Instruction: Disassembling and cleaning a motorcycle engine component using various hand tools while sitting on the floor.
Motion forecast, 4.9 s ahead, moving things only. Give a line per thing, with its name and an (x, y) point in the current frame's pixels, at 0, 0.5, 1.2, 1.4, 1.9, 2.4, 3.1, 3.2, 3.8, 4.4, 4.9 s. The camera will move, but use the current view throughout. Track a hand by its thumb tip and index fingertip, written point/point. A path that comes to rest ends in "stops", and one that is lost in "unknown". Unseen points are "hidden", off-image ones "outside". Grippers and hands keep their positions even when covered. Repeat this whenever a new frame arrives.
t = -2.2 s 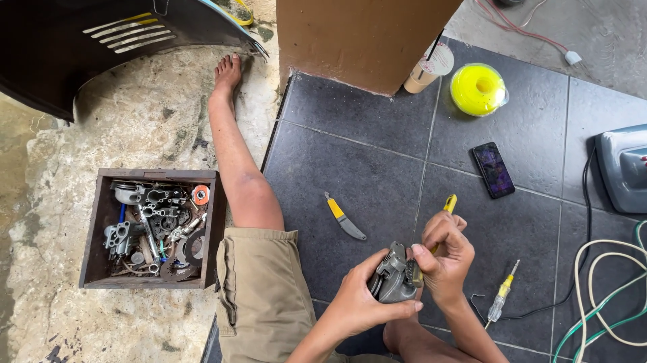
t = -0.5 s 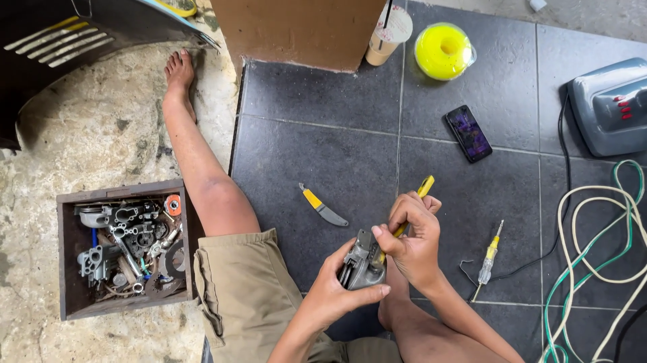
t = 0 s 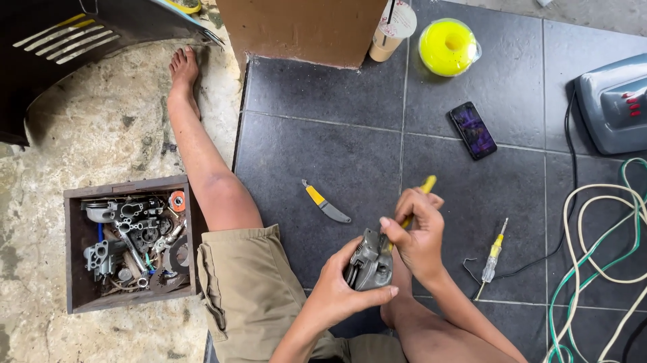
grey metal engine rocker cover: (369, 263) (366, 260) (368, 262) (363, 260) (362, 261) (359, 262) (359, 269) (358, 266) (315, 254) (328, 243) (328, 247)
yellow-handled wire brush: (406, 219) (401, 213) (407, 213) (406, 218) (405, 219) (404, 218) (402, 221) (401, 215) (396, 215) (399, 211) (393, 213)
left hand: (390, 292)/(382, 244) (388, 292)/(380, 248) (389, 291)/(380, 247) (385, 290)/(377, 244) (384, 291)/(374, 245) (383, 291)/(370, 245) (383, 293)/(370, 244) (381, 294)/(370, 246) (294, 241)/(328, 232) (296, 239)/(322, 227) (299, 249)/(321, 233)
right hand: (383, 220)/(399, 228) (378, 220)/(395, 226) (380, 225)/(399, 232) (376, 229)/(396, 236) (374, 231)/(394, 237) (372, 234)/(393, 238) (370, 231)/(391, 234) (369, 233)/(390, 236) (366, 225)/(385, 230) (365, 214)/(384, 224) (356, 224)/(380, 234)

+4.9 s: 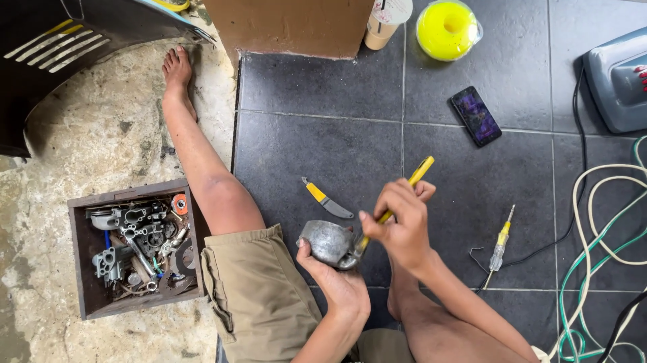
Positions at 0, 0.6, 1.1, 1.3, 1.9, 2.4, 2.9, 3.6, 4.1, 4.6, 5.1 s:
grey metal engine rocker cover: (330, 244) (332, 247) (340, 279) (345, 288) (356, 306) (361, 318) (365, 276) (370, 275) (371, 277) (369, 275) (361, 273)
yellow-handled wire brush: (392, 209) (435, 177) (426, 193) (425, 196) (424, 197) (422, 198) (429, 200) (405, 206) (409, 213) (407, 210) (399, 201)
left hand: (300, 248)/(322, 230) (301, 244)/(320, 227) (304, 254)/(355, 295) (312, 258)/(358, 307) (319, 297)/(391, 317) (330, 329)/(406, 296) (384, 305)/(368, 269) (395, 293)/(370, 261) (393, 293)/(366, 262) (392, 293)/(365, 263) (384, 290)/(358, 258)
right hand: (355, 222)/(381, 230) (403, 175)/(418, 182) (409, 192)/(422, 202) (409, 190)/(425, 206) (409, 194)/(422, 205) (409, 194)/(422, 205) (414, 197)/(427, 208) (383, 220)/(402, 232) (380, 226)/(404, 236) (378, 229)/(401, 237) (369, 226)/(392, 230)

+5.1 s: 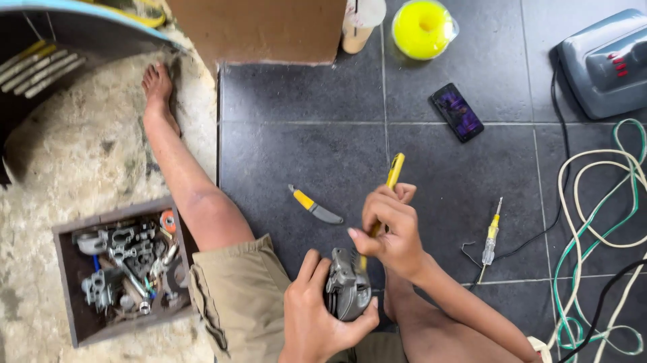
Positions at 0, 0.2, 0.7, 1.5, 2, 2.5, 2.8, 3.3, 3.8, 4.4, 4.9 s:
grey metal engine rocker cover: (347, 287) (341, 285) (342, 287) (374, 299) (367, 293) (369, 303) (364, 297) (359, 294) (365, 310) (375, 326) (370, 302)
yellow-handled wire brush: (380, 213) (375, 216) (374, 215) (390, 227) (389, 227) (391, 231) (384, 237) (409, 226) (419, 226) (422, 226) (425, 226)
left hand: (370, 304)/(343, 273) (367, 302)/(340, 271) (366, 300)/(339, 275) (398, 318)/(368, 289) (391, 311)/(363, 282) (392, 319)/(364, 286) (387, 315)/(362, 284) (382, 314)/(360, 283) (383, 344)/(373, 307) outside/(384, 321) (396, 322)/(369, 296)
right hand: (351, 240)/(374, 243) (347, 240)/(371, 242) (347, 242)/(370, 245) (369, 242)/(390, 244) (368, 247)/(389, 248) (369, 246)/(390, 248) (363, 256)/(386, 257) (391, 231)/(407, 240) (406, 227)/(420, 235) (413, 224)/(426, 231) (412, 223)/(428, 233)

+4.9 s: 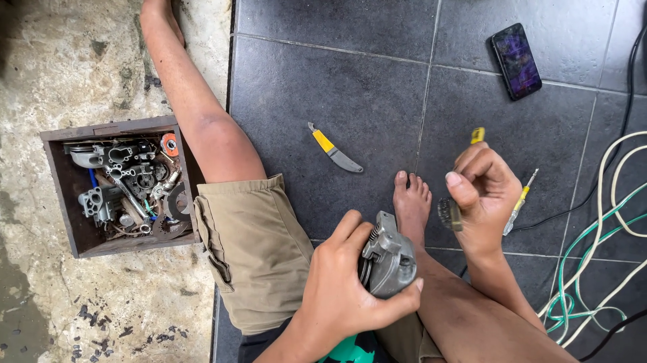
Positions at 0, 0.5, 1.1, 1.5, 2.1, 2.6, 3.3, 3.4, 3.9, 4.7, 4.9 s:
grey metal engine rocker cover: (387, 259) (382, 247) (385, 249) (388, 272) (391, 271) (381, 269) (373, 268) (374, 272) (368, 271) stops
yellow-handled wire brush: (463, 182) (483, 199) (468, 186) (429, 198) (432, 197) (430, 208) (441, 169) (430, 198) (452, 162) (432, 173) (423, 189)
left hand: (416, 285)/(387, 253) (407, 271)/(374, 240) (412, 275)/(377, 248) (405, 286)/(380, 245) (402, 290)/(379, 243) (397, 290)/(378, 245) (390, 290)/(368, 243) (390, 288)/(370, 243) (384, 290)/(363, 247) stops
right hand: (448, 175)/(463, 189) (428, 205)/(447, 233) (431, 189)/(454, 208) (406, 209)/(433, 216) (397, 196)/(421, 209) (388, 219)/(417, 227) (391, 196)/(415, 208) (392, 209)/(420, 217) (392, 190)/(418, 200) (380, 199)/(410, 211) (383, 205)/(413, 213)

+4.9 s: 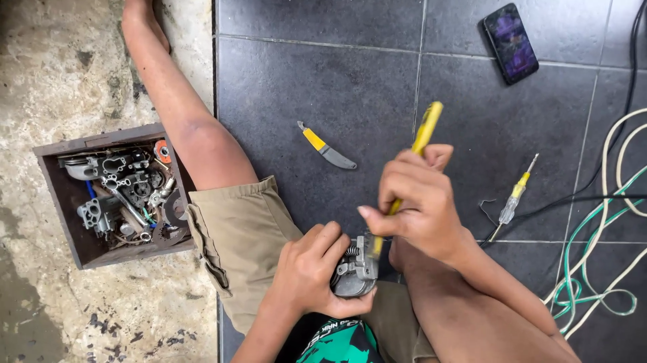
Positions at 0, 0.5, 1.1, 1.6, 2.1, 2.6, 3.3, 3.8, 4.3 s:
grey metal engine rocker cover: (354, 270) (345, 269) (342, 264) (330, 255) (313, 243) (305, 236) (318, 244) (309, 243) (310, 236)
yellow-handled wire brush: (404, 184) (438, 204) (246, 251) (257, 239) (441, 46) (418, 100) (399, 134) (393, 142) (390, 148)
left hand: (370, 285)/(349, 243) (359, 277)/(347, 240) (367, 276)/(336, 236) (353, 271)/(324, 230) (335, 263)/(308, 220) (314, 250)/(301, 200) (315, 252)/(321, 225) (304, 247)/(303, 218) (302, 237)/(320, 217)
right hand: (366, 202)/(395, 208) (375, 238)/(389, 249) (399, 169)/(399, 167) (398, 162)/(397, 160) (338, 86)/(370, 85) (343, 122)/(376, 125) (359, 134)/(373, 141) (360, 141)/(372, 148) (360, 147)/(368, 153)

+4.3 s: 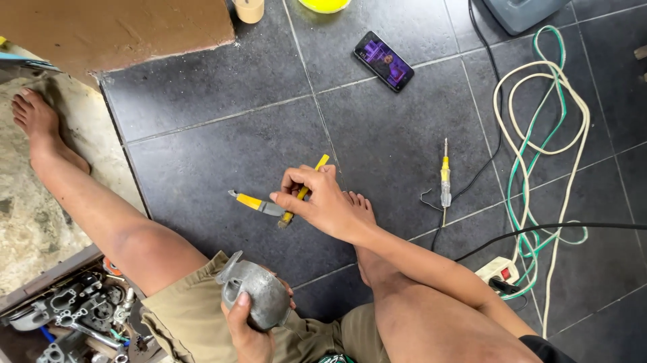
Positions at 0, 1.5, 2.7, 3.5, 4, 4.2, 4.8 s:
grey metal engine rocker cover: (255, 292) (284, 295) (249, 288) (246, 297) (230, 297) (229, 304) (220, 337)
yellow-handled wire brush: (303, 192) (317, 186) (308, 237) (307, 271) (300, 285) (292, 302) (287, 317)
left hand: (244, 297)/(263, 270) (251, 278)/(297, 262) (201, 296)/(233, 258) (206, 320)/(239, 265) (215, 321)/(227, 268) (233, 337)/(238, 280) (240, 356)/(240, 308)
right hand: (275, 199)/(287, 201) (294, 188)/(304, 195) (328, 265)/(294, 251) (280, 301)/(281, 282) (261, 323)/(250, 299) (250, 343)/(242, 308) outside/(242, 334)

